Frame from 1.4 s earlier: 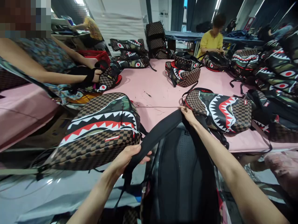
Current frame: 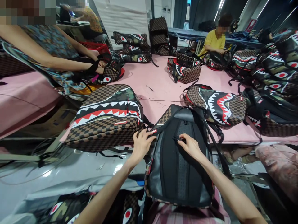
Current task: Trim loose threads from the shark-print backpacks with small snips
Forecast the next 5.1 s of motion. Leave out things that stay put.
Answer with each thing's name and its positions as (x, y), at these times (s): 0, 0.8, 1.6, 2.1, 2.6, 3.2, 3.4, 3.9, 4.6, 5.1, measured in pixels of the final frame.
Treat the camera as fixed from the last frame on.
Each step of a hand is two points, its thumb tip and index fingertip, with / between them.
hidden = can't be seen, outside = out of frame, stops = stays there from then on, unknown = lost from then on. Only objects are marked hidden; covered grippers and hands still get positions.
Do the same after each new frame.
small thread snips: (181, 139) (179, 141) (172, 138) (182, 134) (178, 130) (172, 127) (171, 127) (172, 123) stops
left hand: (152, 140)/(158, 138) (161, 139)/(163, 141) (147, 137)/(152, 132) (162, 122)/(165, 120) (163, 124)/(164, 126) (163, 123)/(165, 125) (163, 123)/(164, 125) (163, 123)/(164, 124) (163, 123)/(164, 124) (169, 130)/(169, 131)
right hand: (180, 141)/(179, 137) (177, 142)/(176, 138) (173, 140)/(173, 138) (181, 136)/(181, 133) (178, 131)/(178, 130) (172, 129)/(173, 130) (172, 127)/(173, 129) (173, 124)/(174, 125) stops

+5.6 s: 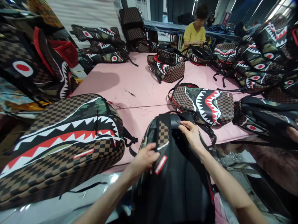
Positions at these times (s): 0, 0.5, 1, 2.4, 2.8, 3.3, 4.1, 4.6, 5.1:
shark-print backpack with black padded back: (176, 171) (175, 163) (173, 161) (175, 164) (177, 172) (179, 177) stops
small thread snips: (180, 124) (169, 134) (170, 120) (232, 129) (218, 159) (216, 171) (216, 172) (222, 190) (218, 187)
left hand: (159, 155)/(158, 151) (162, 120)/(161, 117) (157, 117)/(156, 122) (154, 125)/(155, 127) (161, 184)/(156, 174) (170, 223)/(163, 201) (210, 190)/(199, 182) (213, 192)/(204, 183) (212, 190)/(203, 182)
right hand: (179, 127)/(179, 124) (169, 137)/(169, 134) (169, 122)/(169, 119) (219, 130)/(217, 127) (210, 163)/(210, 165) (211, 180)/(206, 171) (209, 177)/(204, 171) (224, 196)/(222, 190) (219, 190)/(216, 185)

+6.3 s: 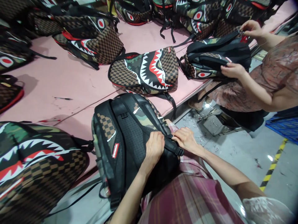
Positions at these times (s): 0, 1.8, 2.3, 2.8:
shark-print backpack with black padded back: (134, 146) (133, 146) (134, 143) (140, 134)
small thread snips: (171, 136) (184, 127) (179, 135) (186, 117)
right hand: (172, 138)/(172, 136) (180, 129)/(180, 127) (173, 133)/(178, 136) (182, 115)/(188, 119)

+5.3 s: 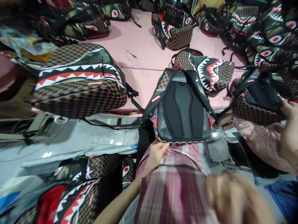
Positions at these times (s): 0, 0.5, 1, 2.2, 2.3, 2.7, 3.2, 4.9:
shark-print backpack with black padded back: (182, 107) (180, 107) (181, 107) (179, 108) (179, 108) (179, 108) (179, 108) (180, 113)
left hand: (169, 146)/(169, 150) (166, 149)/(168, 154) (168, 156)/(168, 162) (160, 146)/(161, 155) (160, 148)/(160, 158) (164, 149)/(164, 158) (163, 146)/(164, 155) (164, 132)/(160, 136)
right hand: (214, 173)/(200, 155) (175, 145)/(172, 141) (181, 143)/(179, 140) (177, 143)/(174, 140) (176, 145)/(173, 142) (172, 145)/(170, 141) (171, 145)/(171, 144) (200, 146)/(195, 143)

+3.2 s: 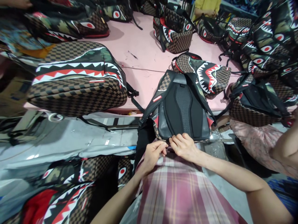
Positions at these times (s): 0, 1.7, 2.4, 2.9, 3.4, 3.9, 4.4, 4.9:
shark-print backpack with black padded back: (181, 107) (181, 113) (185, 110) (184, 112) (184, 109) (181, 109) (182, 108) (182, 112)
small thread snips: hidden hidden (217, 126) (219, 121) (182, 87) (187, 94) (195, 105) (193, 107)
left hand: (165, 144)/(165, 153) (164, 131)/(160, 135) (174, 117)/(169, 113) (159, 111)/(155, 107) (165, 96)/(166, 92) (180, 86)/(175, 86) (178, 97)/(176, 99) (183, 98)/(183, 99)
right hand: (172, 143)/(172, 142) (199, 144)/(195, 142) (213, 123)/(211, 123) (212, 118)/(210, 118) (186, 91)/(182, 87) (189, 91)/(186, 92) (195, 99)/(190, 100) (193, 102)/(189, 104)

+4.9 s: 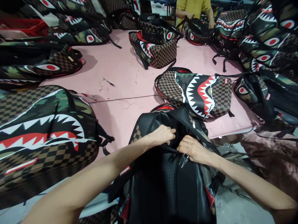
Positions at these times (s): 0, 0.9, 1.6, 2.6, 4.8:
shark-print backpack with black padded back: (169, 173) (170, 172) (171, 168) (168, 168) (151, 188)
small thread snips: (184, 160) (184, 154) (185, 152) (174, 132) (182, 171)
left hand: (171, 140)/(171, 140) (166, 136)/(168, 134) (170, 138)/(169, 139) (163, 138)/(163, 135) outside/(152, 220)
right hand: (185, 149)/(179, 153) (184, 146)/(175, 147) (183, 145)/(175, 146) (174, 134)/(174, 130) (178, 184)/(175, 174)

